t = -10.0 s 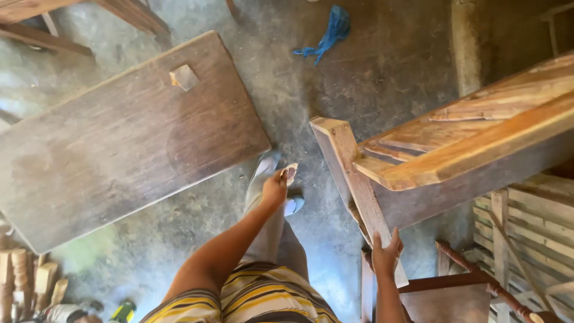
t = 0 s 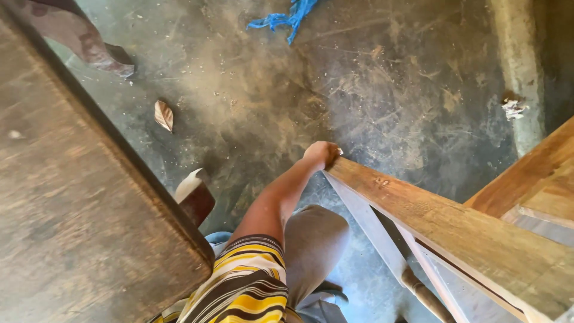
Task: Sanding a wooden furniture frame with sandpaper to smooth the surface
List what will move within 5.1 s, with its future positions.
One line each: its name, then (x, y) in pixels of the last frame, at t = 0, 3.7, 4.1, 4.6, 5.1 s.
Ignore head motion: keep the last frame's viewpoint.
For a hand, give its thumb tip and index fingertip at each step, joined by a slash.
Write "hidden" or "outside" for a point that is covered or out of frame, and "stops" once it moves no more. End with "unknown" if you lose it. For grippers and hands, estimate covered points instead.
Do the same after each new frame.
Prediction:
worn yellow-backed sandpaper: (337, 153) (385, 182) (430, 190) (555, 256) outside
left hand: (342, 151)/(341, 152) (380, 205)/(374, 215) (406, 211)/(410, 202) (531, 289)/(571, 284) (513, 288)/outside

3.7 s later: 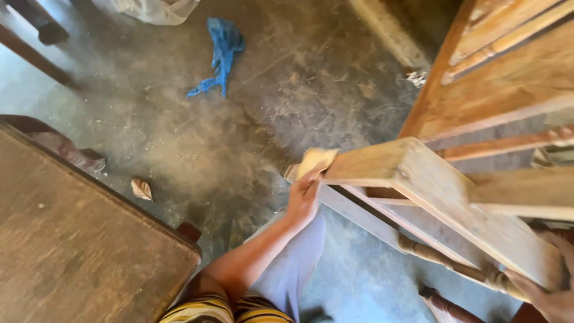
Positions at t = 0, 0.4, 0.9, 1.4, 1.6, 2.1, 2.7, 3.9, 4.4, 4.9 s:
worn yellow-backed sandpaper: (315, 162) (337, 151) (366, 143) (388, 141) (376, 146) (368, 139) (370, 130) (400, 126) (394, 119) (388, 108)
left hand: (320, 181)/(319, 190) (327, 172)/(333, 167) (381, 172)/(396, 158) (383, 180)/(424, 165) (396, 179)/(403, 157) (379, 165)/(410, 146) (383, 162)/(423, 147) (375, 154)/(414, 148) (427, 142)/(425, 149) (418, 136)/(425, 136)
right hand: (510, 276)/(544, 234) (506, 261)/(555, 232) (543, 223)/(528, 233) (546, 236)/(544, 232) (546, 239)/(545, 233) (542, 238)/(544, 230) (534, 225)/(543, 214) (535, 219)/(543, 205) (528, 216)/(536, 204) (527, 216)/(531, 204)

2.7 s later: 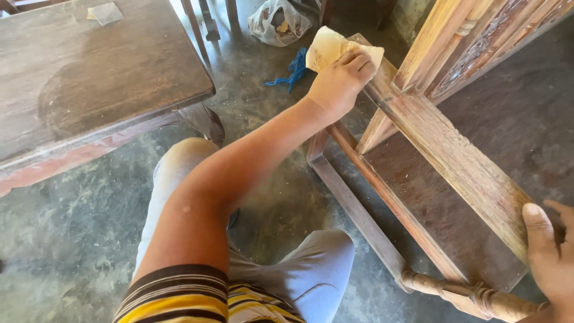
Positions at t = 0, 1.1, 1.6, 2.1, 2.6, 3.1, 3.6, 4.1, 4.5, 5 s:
worn yellow-backed sandpaper: (339, 52) (359, 52) (356, 48) (360, 50) (358, 48) (345, 52) (315, 61) (342, 75) (348, 63) (347, 66)
left hand: (353, 87)/(381, 76) (346, 78)/(373, 74) (383, 71)/(385, 80) (384, 76)/(392, 80) (388, 78)/(380, 90) (370, 75)/(380, 65) (360, 64)/(360, 54) (366, 86)/(371, 87) (372, 85)/(374, 93) (374, 89)/(381, 94)
right hand: (533, 211)/(549, 206) (535, 205)/(551, 197) (541, 217)/(556, 209) (540, 217)/(552, 212) (544, 218)/(548, 215) (543, 224)/(559, 214) (543, 223)/(556, 212) (541, 226)/(557, 211) (536, 215)/(556, 202) (548, 233)/(561, 219)

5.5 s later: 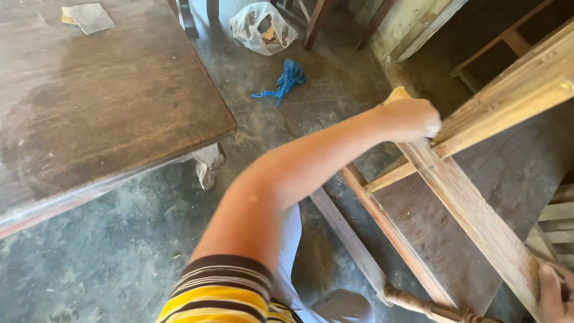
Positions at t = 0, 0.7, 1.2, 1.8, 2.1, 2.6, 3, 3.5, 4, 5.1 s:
worn yellow-backed sandpaper: (400, 99) (405, 196) (435, 238) (461, 170) (461, 166) (451, 175) (451, 172) (525, 242) outside (506, 234)
left hand: (431, 138)/(422, 142) (400, 185)/(411, 187) (421, 196)/(425, 187) (435, 128)/(427, 122) (438, 126)/(428, 121) (441, 123)/(429, 118) (438, 123)/(428, 116) (437, 121)/(431, 116) (432, 121)/(425, 114) (425, 116)/(418, 113)
right hand: (546, 270)/(547, 265) outside (461, 232)/(454, 226) (450, 171)/(469, 182) (452, 166)/(458, 174) (451, 181)/(448, 174) (454, 173)/(451, 172) (527, 242)/(529, 224) outside/(573, 286) (505, 236)/(503, 216)

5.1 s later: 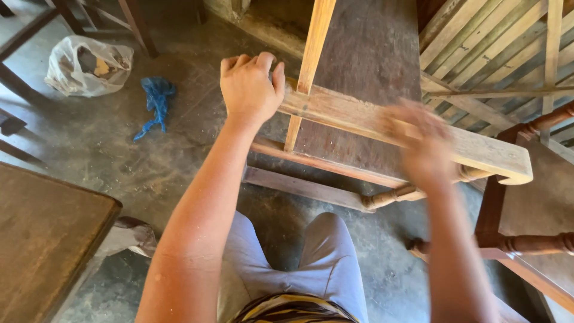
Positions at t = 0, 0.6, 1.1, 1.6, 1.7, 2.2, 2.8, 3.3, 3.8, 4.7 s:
worn yellow-backed sandpaper: (405, 126) (396, 121) (340, 104) (348, 102) (358, 107) (376, 112) (353, 106) (349, 112) (324, 112) (503, 157)
left hand: (277, 63)/(270, 64) (278, 65)/(270, 65) (278, 64)/(269, 68) (271, 64)/(267, 69) (272, 65)/(267, 69) (267, 65)/(261, 71) (269, 66)/(265, 78) (274, 67)/(270, 78) (271, 65)/(268, 78) (259, 57)/(255, 74)
right hand: (406, 129)/(396, 112) (395, 119)/(387, 106) (347, 109)/(344, 94) (322, 110)/(320, 88) (345, 113)/(341, 96) (353, 120)/(352, 97) (345, 108)/(344, 96) (325, 111)/(325, 101) (294, 115)/(297, 94) (499, 157)/(492, 145)

